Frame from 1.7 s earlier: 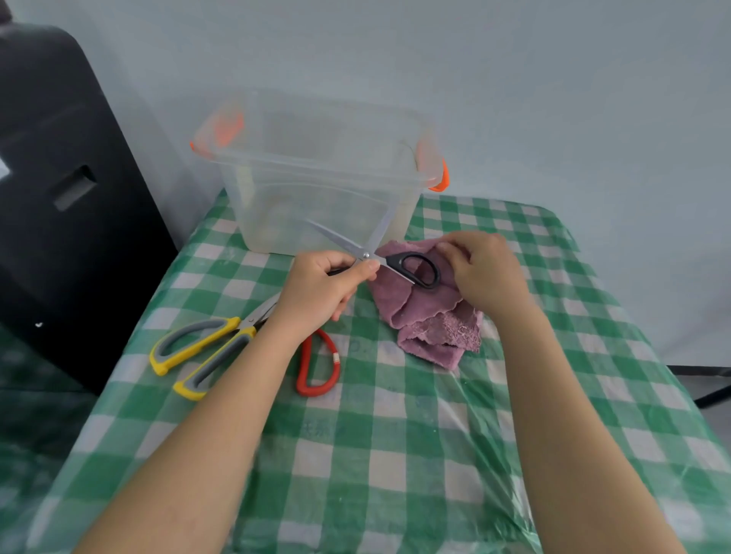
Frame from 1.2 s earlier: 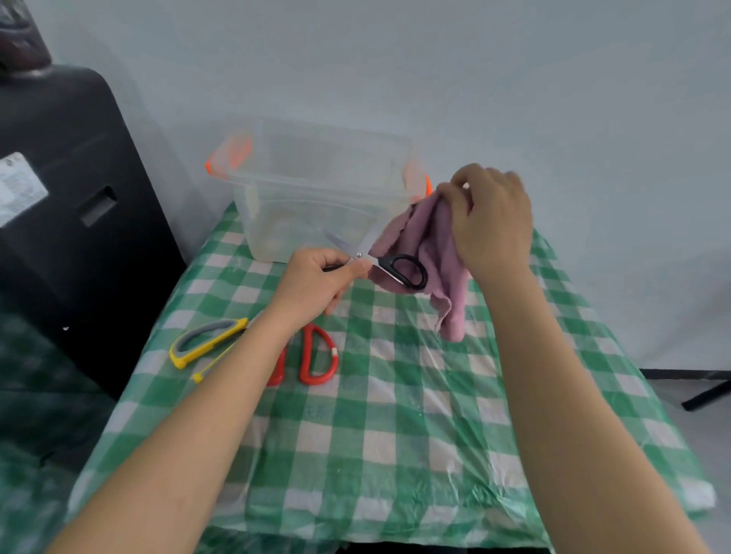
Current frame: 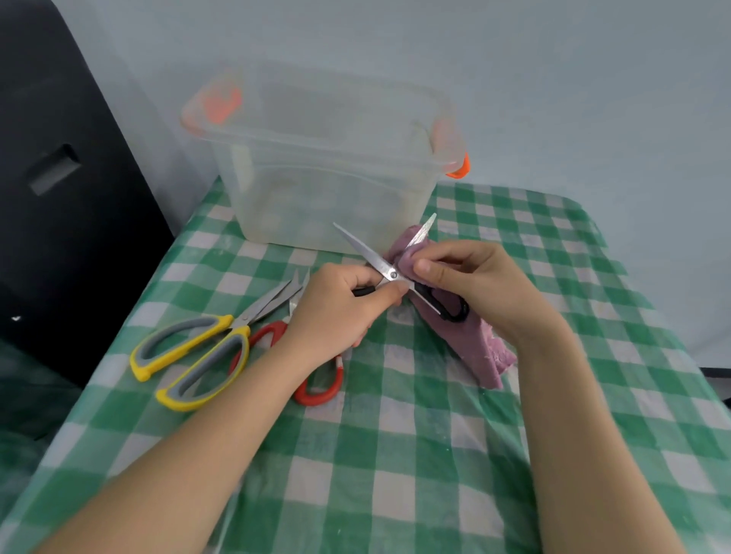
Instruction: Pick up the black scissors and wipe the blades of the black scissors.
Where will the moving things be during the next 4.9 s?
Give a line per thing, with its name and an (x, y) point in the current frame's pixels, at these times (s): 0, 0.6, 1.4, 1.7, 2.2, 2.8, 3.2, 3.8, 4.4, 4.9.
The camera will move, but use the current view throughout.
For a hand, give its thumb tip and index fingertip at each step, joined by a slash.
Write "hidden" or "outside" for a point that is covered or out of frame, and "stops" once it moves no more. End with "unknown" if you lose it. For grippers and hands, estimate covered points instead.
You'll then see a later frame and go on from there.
purple cloth: (453, 314) (440, 308) (434, 309) (426, 301) (429, 302) (439, 309) (434, 304) (423, 299) (423, 294) (424, 293)
left hand: (407, 279)/(398, 302) (404, 281)/(400, 301) (402, 286)/(396, 303) (401, 285)/(387, 309) (401, 288)/(386, 313) (398, 284)/(391, 304) (403, 287)/(396, 306) (407, 292)/(384, 318) stops
right hand: (413, 269)/(407, 265) (423, 255)/(434, 254) (406, 272)/(399, 269) (391, 258)/(394, 264) (392, 266)/(395, 269) (428, 253)/(416, 254) (408, 255)/(421, 262) (403, 261)/(418, 266) (402, 262)/(432, 262) (403, 263)/(432, 255)

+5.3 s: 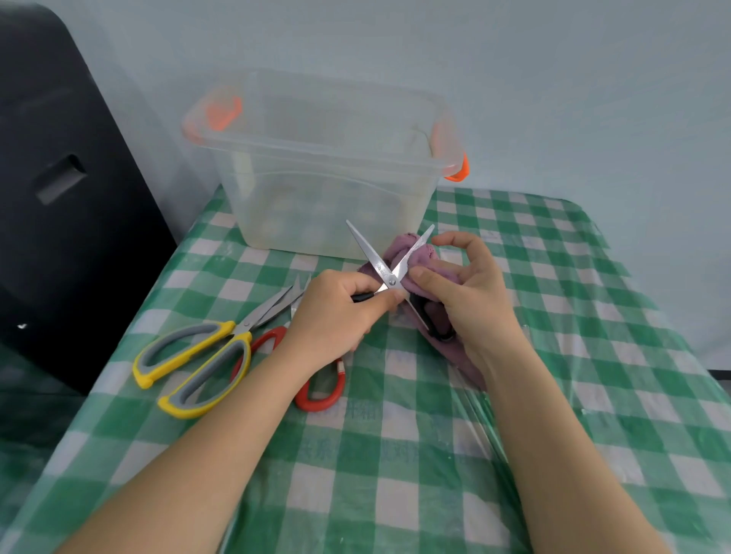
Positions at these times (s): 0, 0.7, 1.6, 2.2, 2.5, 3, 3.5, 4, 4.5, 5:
right hand: (411, 271)/(429, 247) (402, 264)/(433, 246) (446, 241)/(448, 247) (421, 252)/(427, 246) (445, 241)/(452, 239) (413, 255)/(418, 248) (413, 257)/(421, 260) stops

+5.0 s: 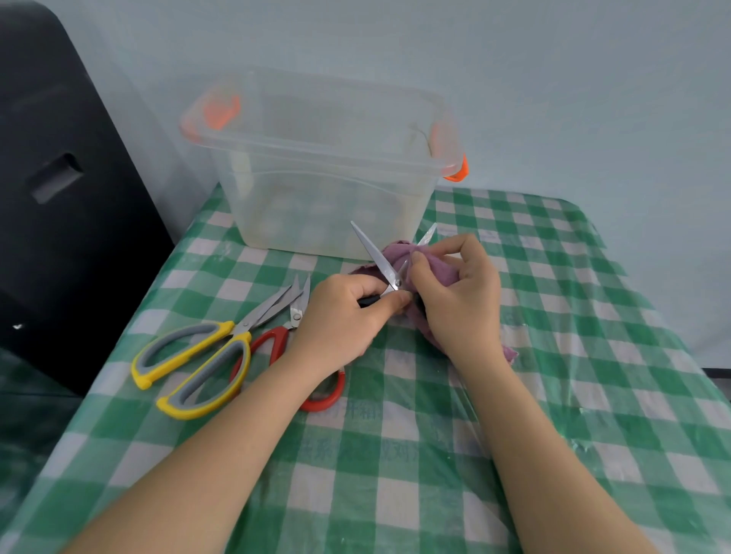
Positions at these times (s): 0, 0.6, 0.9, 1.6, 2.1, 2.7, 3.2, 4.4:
black-handled scissors: (396, 286) (396, 285) (393, 280) (396, 283) (394, 278) (379, 268) (389, 278) (396, 287)
purple cloth: (419, 289) (418, 290) (417, 288) (415, 290) (427, 287) (438, 294) (432, 290) (418, 287)
left hand: (406, 291)/(394, 314) (405, 292)/(397, 311) (403, 288)/(393, 309) (406, 290)/(393, 314) (405, 284)/(400, 304) (390, 275)/(387, 297) (403, 285)/(398, 303) (408, 294)/(389, 318)
right hand: (416, 256)/(424, 259) (415, 258)/(425, 261) (411, 259)/(420, 260) (417, 256)/(426, 262) (442, 255)/(454, 262) (448, 261)/(447, 256) (430, 246)/(437, 273) (419, 256)/(421, 257)

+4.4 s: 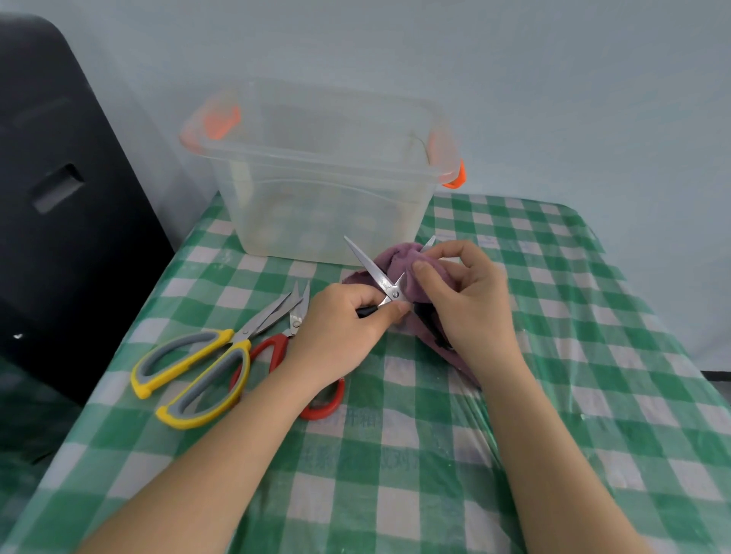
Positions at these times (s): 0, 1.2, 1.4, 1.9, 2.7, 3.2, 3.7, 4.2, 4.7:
right hand: (418, 263)/(419, 264) (411, 268)/(408, 267) (414, 270)/(405, 268) (407, 271)/(404, 271) (411, 266)/(409, 265) (415, 258)/(412, 257) (427, 259)/(421, 257) (426, 265)/(417, 264) (425, 267)/(418, 266)

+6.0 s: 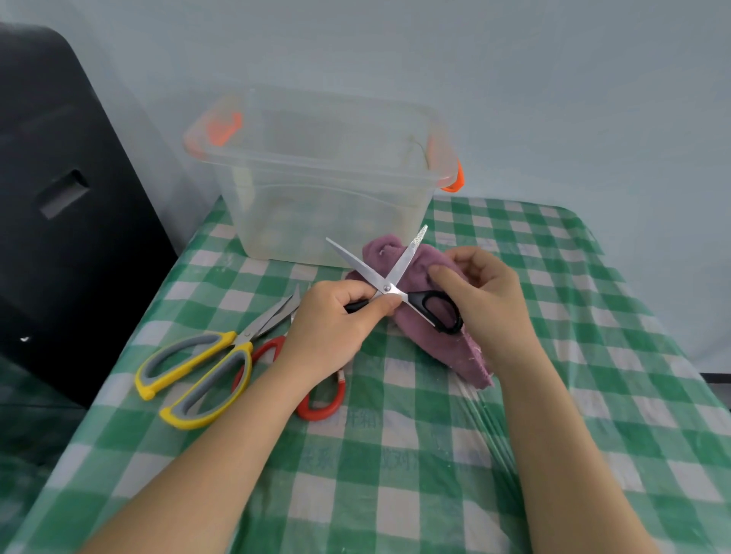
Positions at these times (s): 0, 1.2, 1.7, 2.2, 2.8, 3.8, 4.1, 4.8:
purple cloth: (421, 297) (413, 294) (413, 291) (415, 293) (412, 290) (415, 293) (413, 294) (407, 293)
left hand: (398, 292)/(396, 311) (407, 304)/(397, 327) (405, 301)/(399, 322) (406, 301)/(401, 317) (404, 299)/(398, 316) (406, 304)/(397, 324) (405, 305)/(397, 326) (402, 296)/(393, 318)
right hand: (432, 268)/(432, 265) (419, 265)/(420, 260) (415, 268)/(415, 263) (427, 269)/(431, 265) (420, 263)/(423, 260) (431, 269)/(433, 263) (424, 268)/(426, 264) (405, 276)/(400, 264)

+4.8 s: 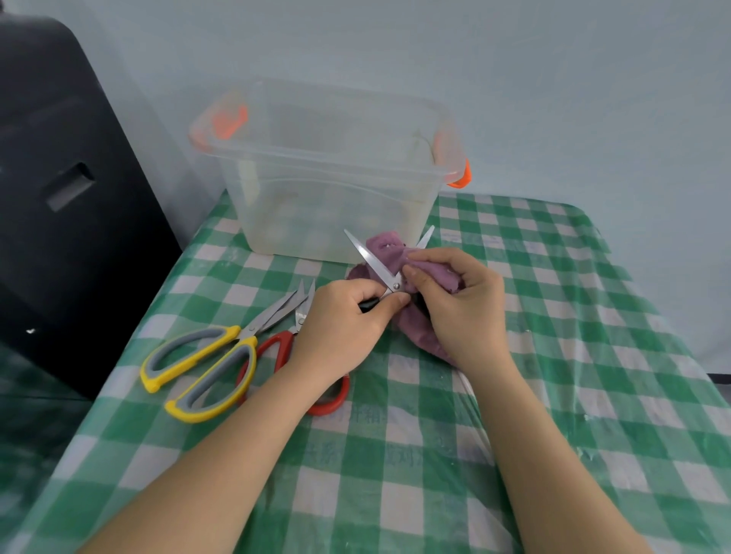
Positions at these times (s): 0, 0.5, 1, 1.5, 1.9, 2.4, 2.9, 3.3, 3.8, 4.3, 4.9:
black-handled scissors: (396, 287) (392, 286) (397, 284) (405, 294) (402, 293) (403, 294) stops
purple cloth: (413, 289) (412, 288) (425, 284) (435, 287) (440, 285) (434, 285) stops
left hand: (408, 292)/(398, 315) (402, 290)/(388, 320) (408, 289)/(395, 312) (414, 302)/(402, 324) (413, 299)/(406, 321) (416, 301)/(402, 326) (415, 301)/(401, 329) (417, 305)/(400, 333) stops
right hand: (411, 272)/(406, 259) (399, 277)/(400, 267) (449, 244)/(449, 249) (463, 239)/(469, 239) (485, 235)/(466, 238) (439, 245)/(457, 229) (433, 253)/(443, 231) (441, 244)/(445, 235) (437, 243)/(447, 232) (435, 249)/(444, 232) (434, 249)/(437, 233)

